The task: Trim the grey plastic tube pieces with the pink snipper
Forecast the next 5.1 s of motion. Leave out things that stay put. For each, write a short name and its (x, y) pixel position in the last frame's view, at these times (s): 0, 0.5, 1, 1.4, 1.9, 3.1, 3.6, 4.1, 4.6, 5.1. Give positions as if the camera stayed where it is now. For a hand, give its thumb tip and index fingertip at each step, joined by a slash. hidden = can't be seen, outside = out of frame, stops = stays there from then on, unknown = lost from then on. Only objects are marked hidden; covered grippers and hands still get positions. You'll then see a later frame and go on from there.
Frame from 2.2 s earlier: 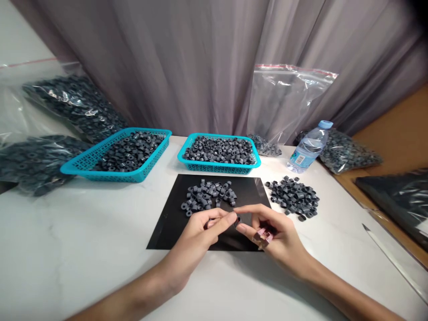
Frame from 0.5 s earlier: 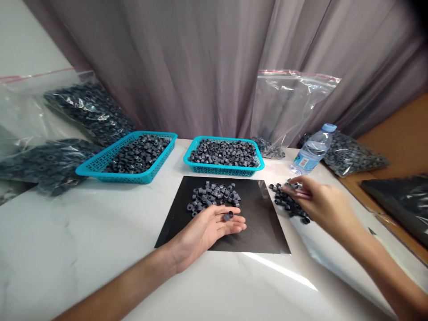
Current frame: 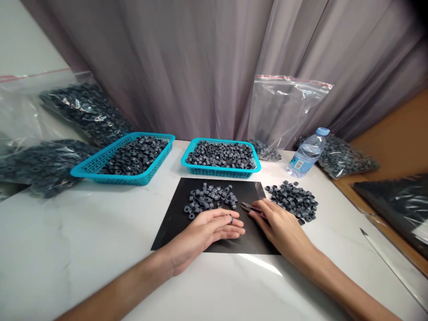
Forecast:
left hand: (233, 214)/(238, 216) (242, 218)/(246, 222) (238, 215)/(241, 224) (220, 207)/(223, 212) (219, 215)/(218, 205) (222, 211)/(224, 210) (224, 210)/(230, 208) (225, 213)/(228, 210) (228, 206)/(227, 201) (227, 199)/(232, 200)
right hand: (253, 213)/(254, 213) (245, 229)/(237, 219) (242, 218)/(238, 221) (301, 56)/(296, 64) (283, 83)/(290, 91) (232, 208)/(231, 200) (235, 208)/(232, 207) (240, 209)/(234, 204) (243, 202)/(240, 193) (244, 204)/(236, 196)

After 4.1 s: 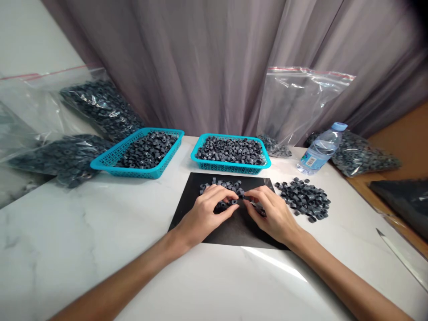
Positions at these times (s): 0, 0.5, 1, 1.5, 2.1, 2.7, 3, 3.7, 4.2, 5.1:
left hand: (235, 205)/(238, 202) (238, 198)/(236, 194) (237, 191)/(242, 193) (236, 190)/(246, 197) (243, 203)/(245, 201) (239, 195)/(247, 203) (235, 190)/(243, 197) (233, 196)/(242, 200) (240, 198)/(244, 206) (241, 205)/(243, 201)
right hand: (249, 202)/(244, 197) (253, 195)/(250, 187) (255, 197)/(247, 189) (253, 200)/(241, 189) (246, 205)/(238, 192) (249, 200)/(245, 200) (249, 199)/(245, 199) (250, 198)/(245, 198) (248, 204)/(239, 202) (249, 203)/(247, 198)

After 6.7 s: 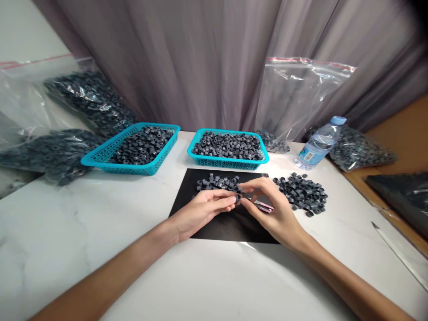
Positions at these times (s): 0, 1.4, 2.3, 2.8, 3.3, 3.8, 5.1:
left hand: (237, 201)/(240, 196) (235, 197)/(237, 200) (239, 195)/(243, 206) (235, 190)/(238, 200) (237, 195)/(238, 200) (237, 193)/(239, 198) (241, 199)/(245, 197)
right hand: (245, 201)/(241, 189) (240, 203)/(235, 198) (239, 204)/(234, 197) (243, 205)/(234, 196) (247, 201)/(235, 188) (245, 199)/(241, 188) (245, 204)/(239, 196)

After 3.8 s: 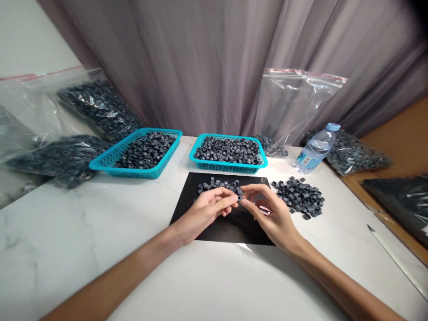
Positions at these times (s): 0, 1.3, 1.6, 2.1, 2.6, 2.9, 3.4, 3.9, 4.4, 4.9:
grey plastic tube piece: (239, 197) (239, 202) (234, 203) (233, 205) hidden hidden hidden hidden hidden hidden
left hand: (237, 197)/(239, 201) (241, 202)/(245, 200) (238, 192)/(246, 204) (234, 199)/(241, 202) (235, 200)/(242, 207) (235, 197)/(242, 207) (225, 188)/(236, 193) (209, 181)/(213, 181) (209, 188)/(211, 185) (215, 190)/(214, 183)
right hand: (245, 202)/(241, 191) (245, 207)/(239, 199) (243, 208)/(235, 201) (240, 209)/(236, 197) (230, 212)/(233, 213) (231, 212)/(234, 216) (245, 195)/(241, 197) (309, 43)/(315, 61) (292, 91)/(296, 91) (296, 63)/(298, 78)

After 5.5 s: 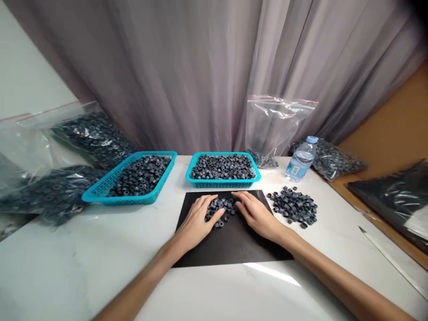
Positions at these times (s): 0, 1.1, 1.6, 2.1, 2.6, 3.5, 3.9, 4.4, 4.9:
left hand: (220, 210)/(219, 197) (224, 211)/(221, 199) (231, 219)/(231, 207) (230, 218)/(234, 207) (232, 212)/(232, 209) (233, 214)/(237, 215) (230, 209)/(235, 205) (228, 209)/(235, 211) (227, 204)/(236, 212)
right hand: (238, 205)/(231, 195) (241, 210)/(239, 204) (241, 209)/(238, 205) (238, 213)/(235, 210) (240, 217)/(237, 208) (239, 219)/(236, 212) (241, 216)/(238, 210) (240, 217)/(237, 215) (239, 212)/(239, 215)

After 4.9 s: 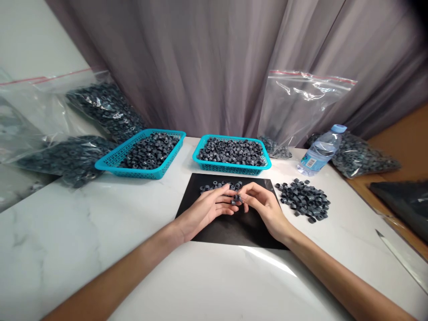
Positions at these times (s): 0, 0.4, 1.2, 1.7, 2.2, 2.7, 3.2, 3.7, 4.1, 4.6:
grey plastic tube piece: (236, 198) (239, 197) (236, 198) (233, 192) (242, 193) (236, 195) (238, 198) (238, 198) (238, 197) (228, 203)
grey plastic tube piece: hidden hidden hidden (224, 200) (222, 200) (225, 205) (225, 203) (225, 205) (224, 207) (224, 209)
left hand: (231, 186)/(239, 195) (238, 203)/(239, 199) (235, 202)/(239, 198) (230, 192)/(234, 190) (225, 190)/(239, 194) (228, 186)/(240, 196) (228, 184)/(240, 195) (240, 199)/(245, 205) (237, 197)/(240, 198) (234, 190)/(241, 202)
right hand: (242, 194)/(241, 198) (244, 194)/(243, 198) (241, 198)/(238, 195) (240, 197)/(236, 193) (246, 189)/(242, 187) (241, 197)/(235, 191) (242, 201)/(236, 194) (241, 200)/(243, 205) (245, 194)/(243, 203) (243, 196)/(239, 203)

